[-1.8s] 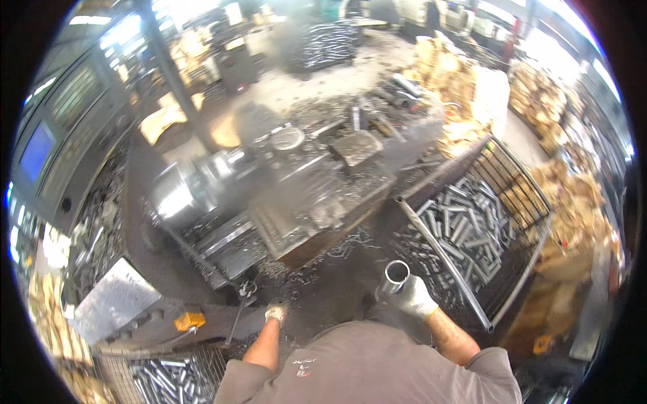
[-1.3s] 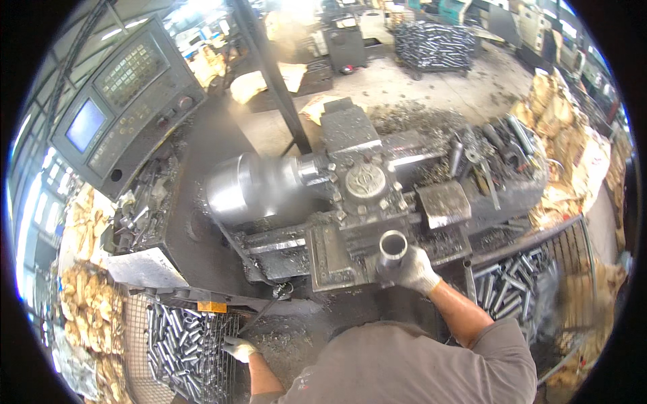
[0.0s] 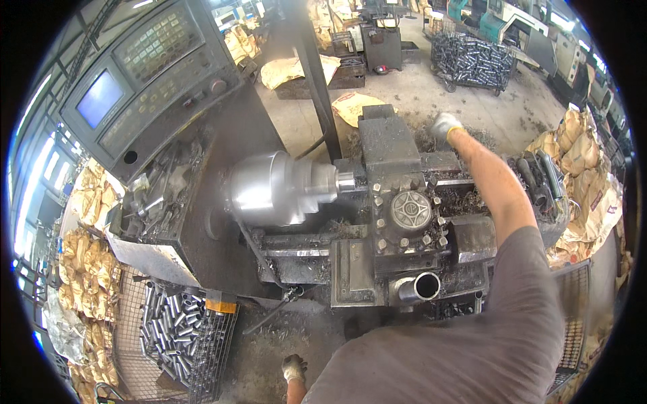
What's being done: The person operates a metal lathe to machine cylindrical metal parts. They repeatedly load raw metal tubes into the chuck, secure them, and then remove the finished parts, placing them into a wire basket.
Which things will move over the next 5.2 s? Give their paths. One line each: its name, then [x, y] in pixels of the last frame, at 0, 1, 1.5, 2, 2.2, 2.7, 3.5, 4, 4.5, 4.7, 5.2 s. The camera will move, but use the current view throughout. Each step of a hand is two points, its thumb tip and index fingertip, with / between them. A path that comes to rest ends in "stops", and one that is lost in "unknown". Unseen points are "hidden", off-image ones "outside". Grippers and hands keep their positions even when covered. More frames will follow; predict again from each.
steel tube: [414, 289] [414, 289] [414, 289] [414, 289] [414, 289] [368, 321] [320, 193] [344, 184] [335, 179] [347, 180] [347, 180]
steel tube: [347, 182] [382, 154] [341, 243] [386, 301] [497, 337] hidden hidden hidden hidden hidden hidden
split metal sleeve half: hidden [379, 144] [307, 267] [314, 310] [314, 310] [314, 310] [284, 193] hidden hidden hidden hidden
split metal sleeve half: hidden [376, 159] [334, 249] [339, 298] [331, 307] [337, 325] [315, 200] hidden hidden hidden hidden
left hand: [295, 355]/[297, 355] [296, 349]/[303, 353] [348, 271]/[334, 238] [327, 279]/[342, 276] [322, 280]/[342, 288] [326, 295]/[350, 302] [276, 259]/[270, 225] [253, 327]/[256, 324] [221, 317]/[227, 316] [218, 320]/[216, 319] [205, 129]/[181, 107]
right hand: [427, 133]/[434, 132] [393, 174]/[391, 154] [345, 285]/[357, 244] [397, 332]/[404, 322] [487, 366]/[493, 367] [370, 312]/[369, 292] [334, 216]/[326, 173] [359, 199]/[352, 181] [347, 189]/[342, 168] [365, 178]/[365, 157] [398, 297]/[397, 286]

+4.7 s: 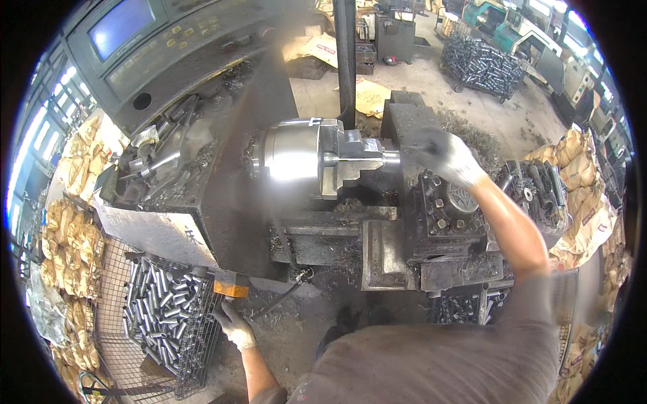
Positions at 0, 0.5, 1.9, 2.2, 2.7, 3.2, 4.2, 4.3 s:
steel tube: hidden hidden hidden hidden [176, 270] [195, 261] outside outside
left hand: [224, 303]/[219, 300] [245, 77]/[219, 48] outside outside [210, 378]/[213, 376] [218, 377]/[223, 377] outside outside
right hand: [420, 159]/[418, 138] [440, 283]/[439, 271] outside outside [185, 288]/[191, 270] [199, 273]/[203, 261] outside outside

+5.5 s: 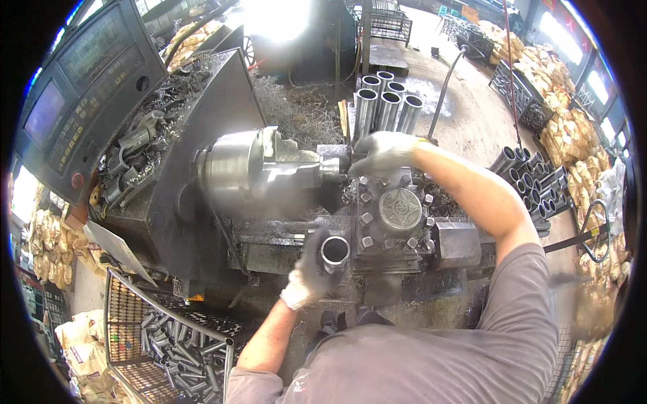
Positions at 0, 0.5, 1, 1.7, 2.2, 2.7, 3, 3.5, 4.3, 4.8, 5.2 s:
steel tube: [333, 256] [334, 257] [334, 257] [334, 257] [334, 257] [334, 257] [322, 243] [274, 284] [345, 161] [340, 168] [327, 163]
steel tube: [330, 169] [330, 169] [327, 161] [349, 146] [310, 301] [360, 300] [394, 290] stops
split metal sleeve half: hidden hidden hidden [353, 136] [315, 293] [326, 287] [326, 287] [317, 279] [341, 155] hidden hidden
split metal sleeve half: hidden hidden hidden [354, 149] [311, 300] [299, 309] [318, 296] [269, 287] [342, 167] hidden hidden
left hand: [337, 266]/[321, 229] [266, 175]/[253, 138] [274, 201]/[266, 168] [246, 275]/[246, 255] [315, 283]/[315, 282] [293, 289]/[300, 276] [336, 247]/[323, 224] [237, 256]/[272, 248] [283, 245]/[280, 238] [181, 307]/[194, 308] [183, 296]/[193, 302]
right hand: [363, 171]/[373, 157] [391, 106]/[388, 106] [338, 181]/[336, 169] [383, 168]/[398, 146] [323, 327]/[340, 305] [353, 319]/[356, 293] [380, 304]/[387, 289] [315, 287]/[328, 275] [370, 167]/[367, 157] [359, 188]/[357, 171] [331, 176]/[333, 169]

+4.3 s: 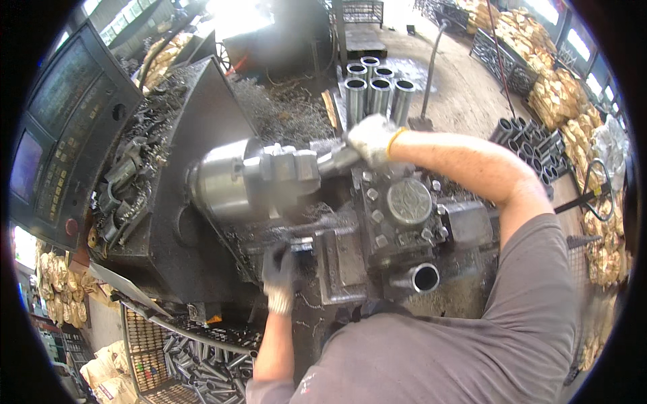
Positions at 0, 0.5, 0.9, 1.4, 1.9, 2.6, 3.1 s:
steel tube: [342, 158] [337, 166] [323, 162] [334, 168] [334, 168] hidden hidden
steel tube: [414, 278] [414, 278] [414, 278] [414, 278] [414, 278] [373, 325] outside
left hand: [291, 253]/[288, 246] [201, 331]/[213, 329] [201, 320]/[211, 324] [148, 292]/[131, 289] [126, 230]/[107, 220] [342, 391]/[335, 387] outside
right hand: [368, 160]/[363, 149] [360, 183]/[354, 165] [329, 176]/[329, 167] [473, 192]/[472, 173] [477, 281]/[478, 265] [365, 315]/[366, 305] outside

